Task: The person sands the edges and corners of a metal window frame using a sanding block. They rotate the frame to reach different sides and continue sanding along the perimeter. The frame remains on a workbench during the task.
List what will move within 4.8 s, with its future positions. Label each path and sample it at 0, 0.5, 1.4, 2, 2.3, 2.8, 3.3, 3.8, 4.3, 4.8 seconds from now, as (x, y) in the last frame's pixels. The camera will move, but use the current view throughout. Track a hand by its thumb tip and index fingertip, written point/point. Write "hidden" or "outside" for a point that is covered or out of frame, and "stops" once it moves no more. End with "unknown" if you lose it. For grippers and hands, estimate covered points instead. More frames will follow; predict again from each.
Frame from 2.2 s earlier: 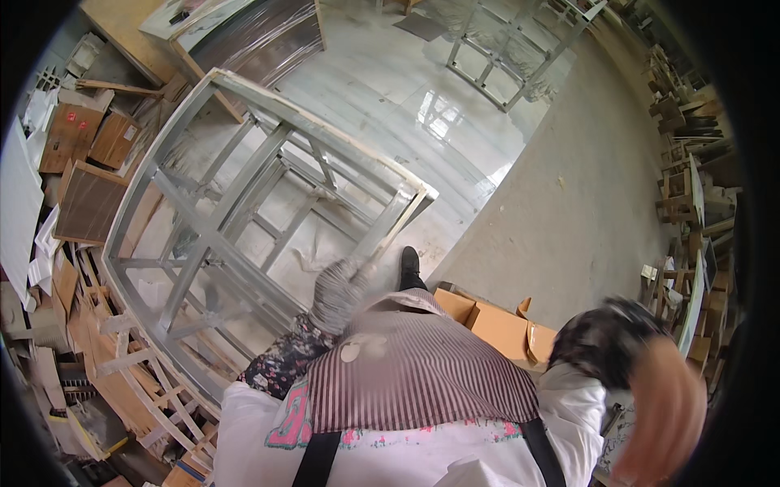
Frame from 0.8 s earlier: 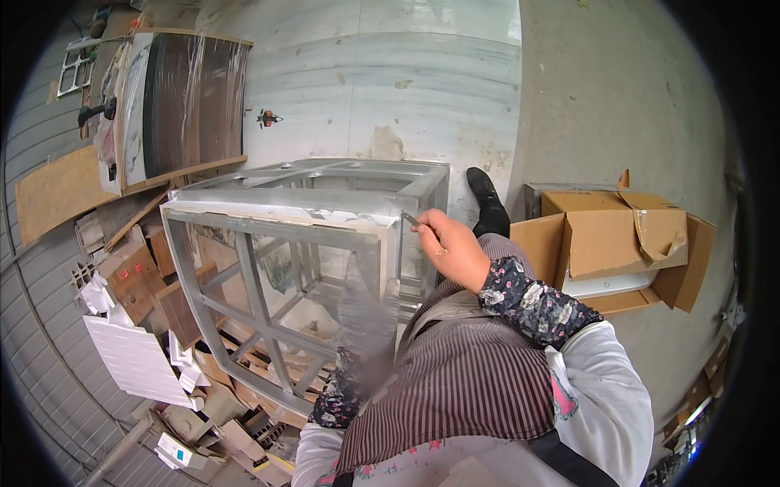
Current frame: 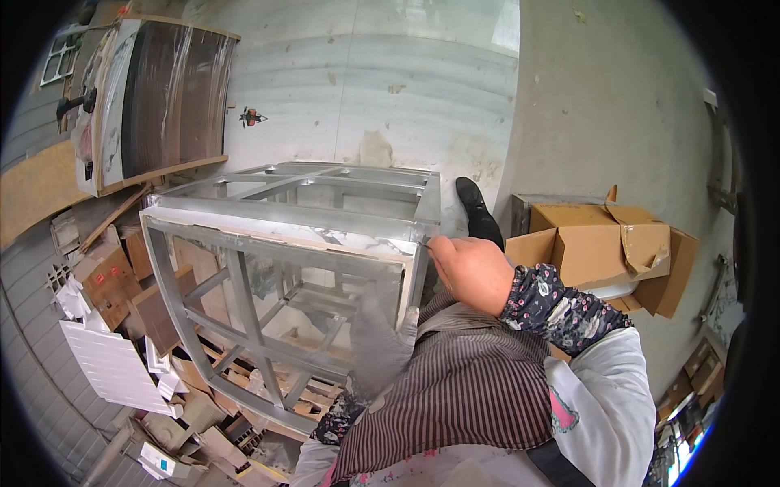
small thin metal blade: (424, 243) (431, 243) (443, 241) (444, 221) (433, 216) (415, 206) (416, 206) (421, 205) (433, 207) (420, 217)
left hand: (414, 312)/(367, 284) (419, 299)/(368, 268) (411, 292)/(362, 264) (420, 298)/(377, 280) (418, 285)/(375, 298) (424, 223)/(425, 218) (410, 212)/(421, 207) (417, 215)/(418, 213) (439, 218)/(437, 224) (451, 200)/(418, 224)
right hand: (437, 263)/(438, 250) (444, 247)/(444, 237) (460, 252)/(463, 246) (469, 217)/(457, 211) (455, 207)/(446, 209) (423, 185)/(416, 196) (423, 185)/(415, 199) (420, 189)/(417, 190) (437, 190)/(433, 192) (424, 200)/(418, 202)

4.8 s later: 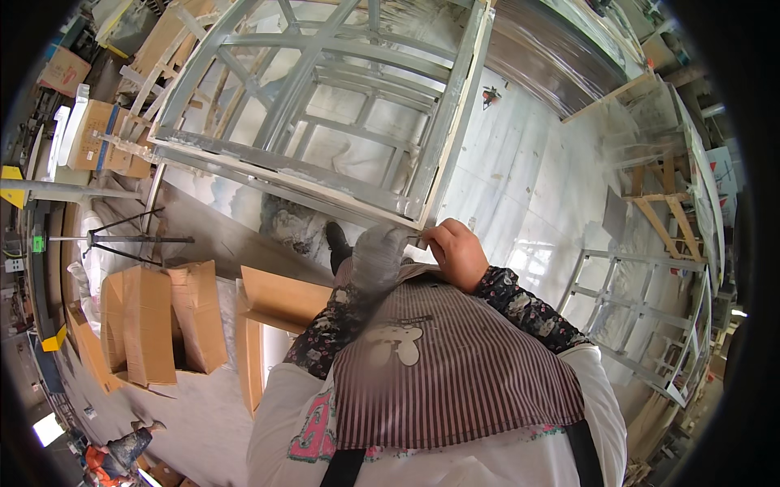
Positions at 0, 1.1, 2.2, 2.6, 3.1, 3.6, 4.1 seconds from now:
small thin metal blade: (417, 236) (420, 235) (414, 232) (414, 234) (432, 254) (448, 272) (430, 270)
left hand: (420, 261)/(407, 232) (404, 236)/(402, 229) (407, 242)/(394, 232) (412, 256)/(392, 235) (408, 263)/(390, 244) (397, 265)/(391, 249) (389, 278)/(385, 272)
right hand: (430, 243)/(429, 238) (429, 239)/(434, 236) (429, 236)/(430, 236) (429, 240)/(429, 238) (425, 242)/(426, 242) (464, 284)/(465, 281) (447, 282)/(448, 276)

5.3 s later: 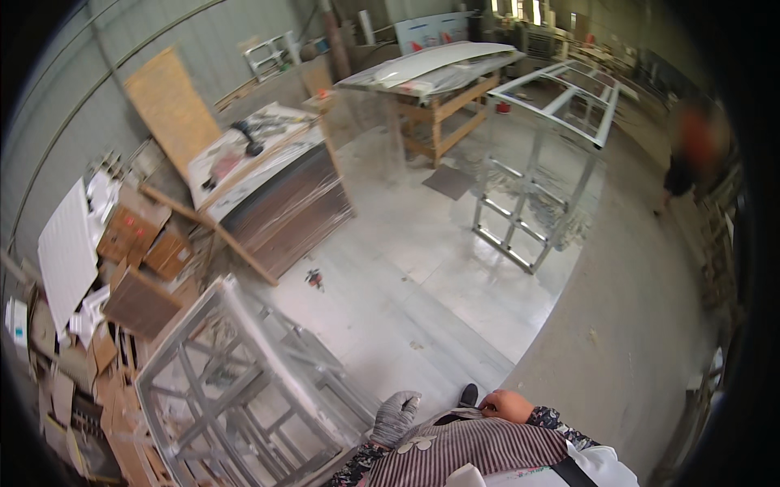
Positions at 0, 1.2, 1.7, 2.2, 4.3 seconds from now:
left hand: (416, 400)/(416, 395) (578, 245)/(575, 246) (634, 237)/(633, 236) (637, 204)/(634, 206) (659, 138)/(659, 139)
right hand: (483, 413)/(480, 409) (596, 365)/(591, 367) (633, 291)/(629, 297) (640, 200)/(640, 202) (673, 151)/(671, 152)

